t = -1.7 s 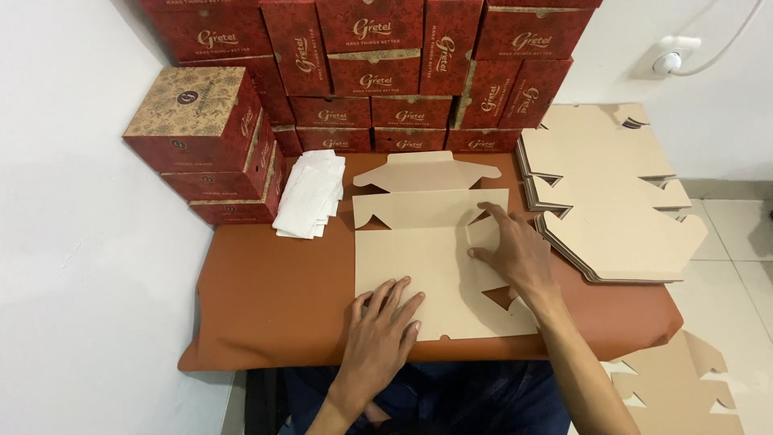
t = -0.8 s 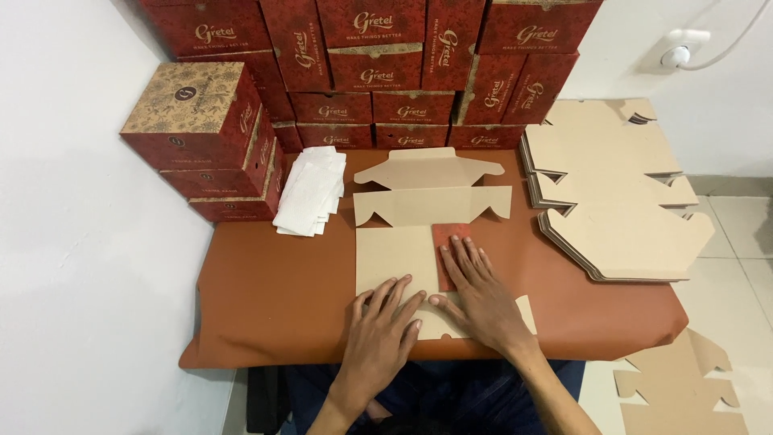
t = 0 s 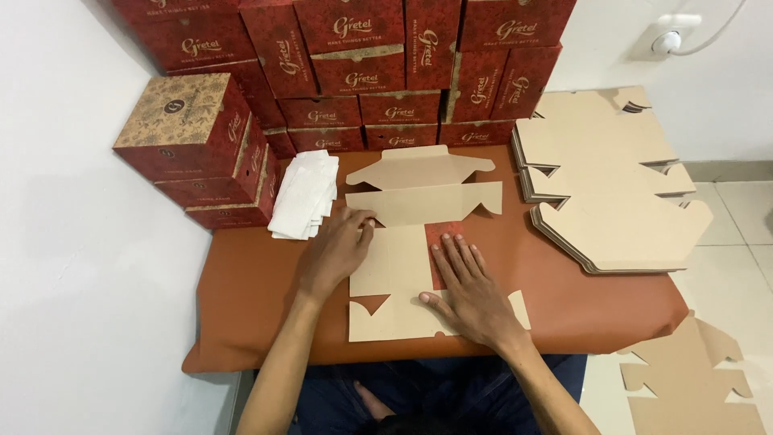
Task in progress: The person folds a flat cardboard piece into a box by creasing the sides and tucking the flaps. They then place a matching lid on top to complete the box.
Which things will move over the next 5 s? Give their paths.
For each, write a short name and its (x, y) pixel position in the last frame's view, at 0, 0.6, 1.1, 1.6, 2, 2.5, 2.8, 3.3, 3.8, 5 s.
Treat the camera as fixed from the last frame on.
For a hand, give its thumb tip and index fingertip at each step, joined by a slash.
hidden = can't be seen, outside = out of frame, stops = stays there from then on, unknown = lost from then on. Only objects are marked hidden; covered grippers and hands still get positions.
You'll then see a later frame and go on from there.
red and tan folding cardboard box: (420, 245) (420, 245) (425, 244) (422, 245) (422, 245) (422, 248) (423, 246) (449, 223) (444, 220) (448, 211)
left hand: (369, 227)/(375, 219) (362, 244)/(381, 239) (427, 289)/(415, 253) (425, 295)/(412, 251) (389, 280)/(374, 267) (379, 283)/(367, 269) (368, 255)/(364, 246) (403, 196)/(401, 177) (349, 293)/(379, 267) (416, 240)/(422, 227)
right hand: (417, 295)/(432, 250) (418, 291)/(431, 249) (437, 287)/(434, 247) (433, 286)/(432, 245) (499, 207)/(507, 191) (489, 184)/(478, 185) (527, 219)/(520, 209) (532, 287)/(534, 255) (468, 260)/(462, 232) (430, 244)/(422, 237)

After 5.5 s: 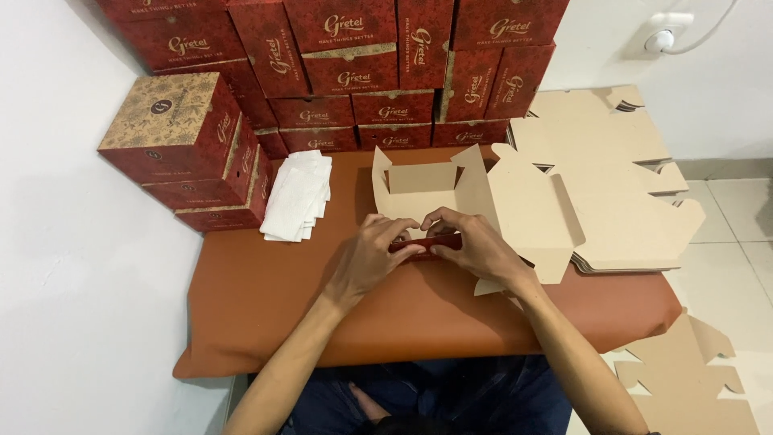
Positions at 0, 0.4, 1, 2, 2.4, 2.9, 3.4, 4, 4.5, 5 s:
red and tan folding cardboard box: (440, 209) (435, 209) (436, 211) (430, 209) (430, 208) (429, 213) (417, 239) (422, 247) (422, 238) (417, 221)
left hand: (420, 250)/(419, 228) (421, 252)/(423, 232) (420, 254)/(423, 230) (420, 254)/(423, 228) (419, 254)/(422, 228) (425, 262)/(423, 234) (440, 319)/(440, 295) (355, 219)/(390, 201) (381, 236)/(381, 226) (409, 278)/(415, 243)
right hand: (432, 252)/(420, 228) (518, 286)/(486, 240) (466, 242)/(470, 233) (443, 250)/(443, 242) (437, 257)/(437, 245) (435, 253)/(440, 253) (461, 276)/(459, 265) (433, 325)/(423, 296) (478, 268)/(472, 262) (479, 220)/(466, 205)

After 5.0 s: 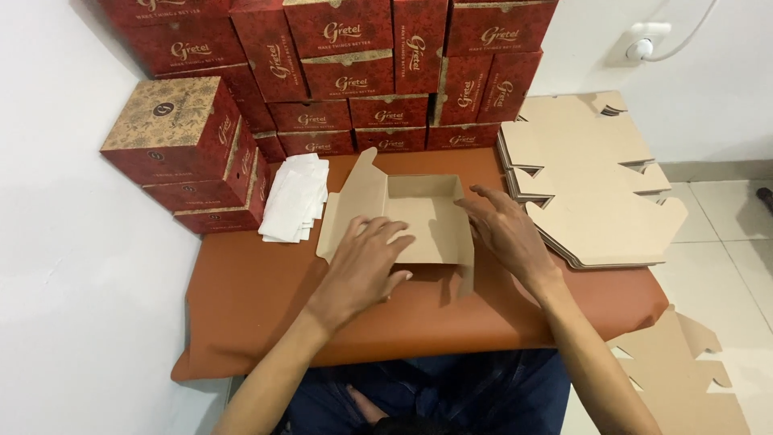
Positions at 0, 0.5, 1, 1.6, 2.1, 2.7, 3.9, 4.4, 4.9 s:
red and tan folding cardboard box: (413, 220) (419, 203) (417, 206) (416, 205) (414, 205) (412, 205) (416, 202) (417, 201) (433, 230)
left hand: (407, 276)/(412, 241) (416, 232)/(414, 230) (411, 244)/(433, 191) (411, 245)/(433, 191) (413, 244)/(433, 192) (390, 275)/(406, 262) (416, 239)/(425, 223) (436, 241)/(440, 242) (401, 256)/(412, 261)
right hand: (473, 219)/(461, 205) (467, 246)/(465, 239) (457, 231)/(459, 216) (447, 236)/(453, 224) (441, 241)/(449, 226) (443, 239)/(449, 227) (440, 239)/(447, 227) (441, 234)/(441, 200) (472, 197)/(470, 182)

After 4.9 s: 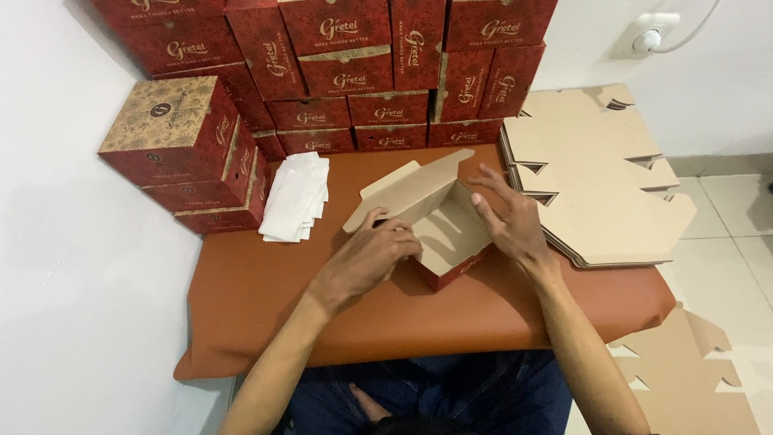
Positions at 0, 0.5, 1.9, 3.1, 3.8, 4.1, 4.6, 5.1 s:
red and tan folding cardboard box: (432, 230) (426, 227) (423, 206) (419, 203) (419, 210) stops
left hand: (401, 256)/(411, 261) (367, 226)/(394, 220) (380, 194)/(375, 179) (370, 191)/(370, 183) (372, 205)/(371, 194) (378, 221)/(371, 191) (386, 237)/(380, 189) (406, 245)/(382, 186)
right hand: (471, 196)/(470, 181) (501, 175)/(488, 201) (474, 195)/(477, 170) (470, 195)/(475, 179) (463, 199)/(465, 181) (461, 208)/(463, 188) (464, 219)/(458, 183) (462, 237)/(449, 186)

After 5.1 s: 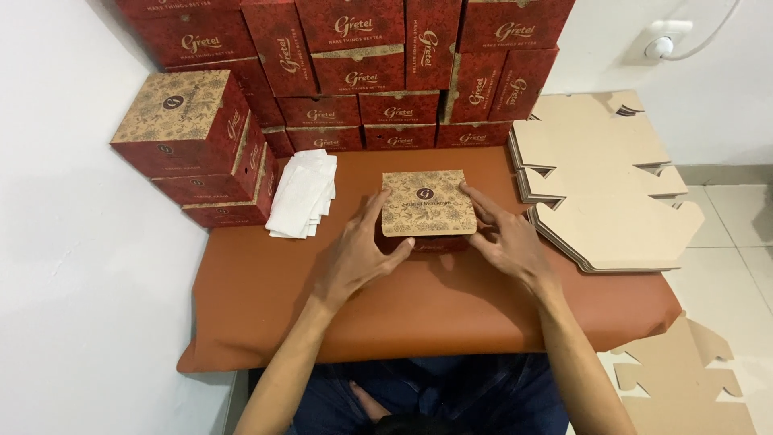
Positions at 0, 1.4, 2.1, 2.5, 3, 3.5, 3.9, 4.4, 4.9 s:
left hand: (415, 244)/(391, 184) (378, 213)/(400, 192) (385, 231)/(397, 207) (382, 229)/(400, 208) (392, 235)/(410, 219) (391, 237)/(410, 221) (397, 240)/(412, 221) (394, 243)/(415, 228) (396, 242)/(415, 231)
right hand: (470, 237)/(458, 186) (453, 234)/(437, 216) (459, 229)/(440, 212) (457, 232)/(439, 217) (452, 234)/(438, 218) (450, 234)/(436, 218) (450, 234)/(435, 218) (448, 240)/(434, 227) (447, 240)/(432, 230)

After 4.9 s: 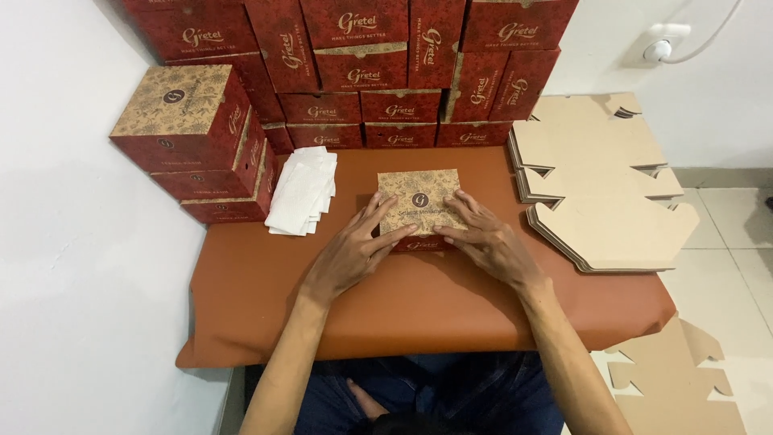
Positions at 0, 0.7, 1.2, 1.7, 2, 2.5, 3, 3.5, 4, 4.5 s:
red and tan folding cardboard box: (420, 209) (420, 209) (422, 209) (421, 210) (421, 209) (410, 190) (219, 101) (146, 79) (143, 73) (125, 72)
left hand: (396, 242)/(416, 231) (395, 242)/(415, 230) (408, 253)/(391, 188) (403, 250)/(397, 198) (402, 248)/(397, 198) (399, 237)/(382, 184) (263, 156)/(189, 119) (200, 134)/(134, 90) (202, 128)/(136, 89) (205, 131)/(129, 94)
right hand: (447, 240)/(432, 230) (446, 241)/(433, 231) (442, 245)/(445, 193) (443, 241)/(444, 193) (443, 240)/(444, 192) (439, 218)/(435, 170) (294, 92)/(272, 59) (217, 82)/(200, 35) (213, 82)/(196, 32) (248, 82)/(241, 33)

